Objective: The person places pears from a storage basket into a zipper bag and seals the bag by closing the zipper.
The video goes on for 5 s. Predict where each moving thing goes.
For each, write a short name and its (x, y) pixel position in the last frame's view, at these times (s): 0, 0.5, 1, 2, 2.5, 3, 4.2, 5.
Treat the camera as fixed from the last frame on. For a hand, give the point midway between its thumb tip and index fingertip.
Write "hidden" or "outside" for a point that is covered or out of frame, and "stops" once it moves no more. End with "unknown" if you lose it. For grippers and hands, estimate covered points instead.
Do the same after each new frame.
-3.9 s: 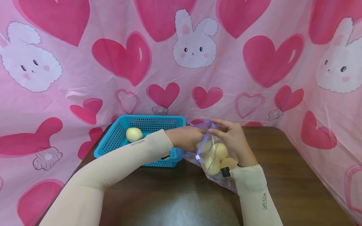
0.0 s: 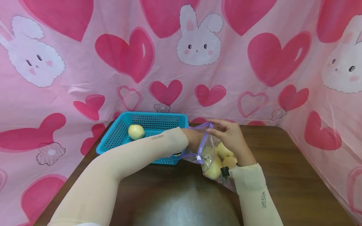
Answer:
left hand: (205, 153) (202, 154) (198, 154) (185, 153) (176, 150) (168, 148) (151, 132) (145, 124)

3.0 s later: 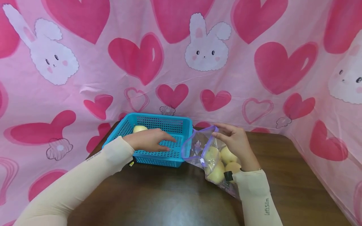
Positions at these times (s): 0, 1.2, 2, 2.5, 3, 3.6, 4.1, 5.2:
left hand: (173, 149) (157, 134) (151, 125) (143, 124) (142, 126) (143, 126) (142, 124) (144, 132)

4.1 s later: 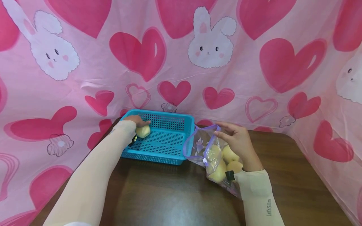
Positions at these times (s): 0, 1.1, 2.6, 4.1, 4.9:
yellow pear: (143, 131) (143, 132) (143, 126) (157, 122) (169, 123)
left hand: (143, 121) (146, 129) (147, 124) (160, 124) (171, 126)

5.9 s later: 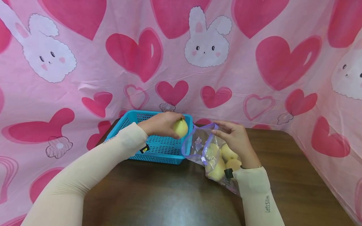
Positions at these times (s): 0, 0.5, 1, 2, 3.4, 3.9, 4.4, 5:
yellow pear: (180, 128) (185, 131) (190, 134) (202, 145) (220, 149) (224, 150) stops
left hand: (182, 131) (187, 134) (192, 137) (205, 147) (223, 152) (224, 153) (226, 152) (229, 152)

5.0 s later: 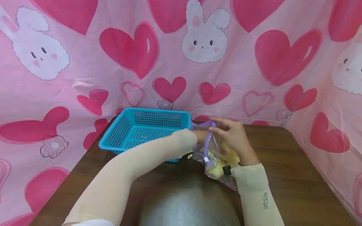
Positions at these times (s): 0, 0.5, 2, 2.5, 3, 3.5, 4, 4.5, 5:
clear zipper bag with purple seal: (215, 156) (214, 156) (212, 155) (209, 152) (211, 150) (211, 150) (217, 151) (224, 145) (226, 146)
right hand: (210, 125) (211, 124) (211, 132) (211, 153) (204, 160) (212, 157) (234, 151) (255, 135) (262, 132)

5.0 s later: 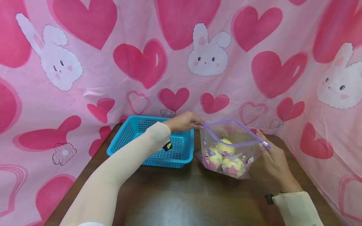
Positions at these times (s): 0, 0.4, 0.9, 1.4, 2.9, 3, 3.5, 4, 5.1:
clear zipper bag with purple seal: (228, 151) (228, 155) (227, 155) (224, 151) stops
left hand: (205, 129) (206, 133) (201, 134) (196, 128) (194, 125) (198, 125) (232, 132) (256, 134) (260, 134)
right hand: (260, 140) (262, 143) (263, 142) (257, 140) (251, 137) stops

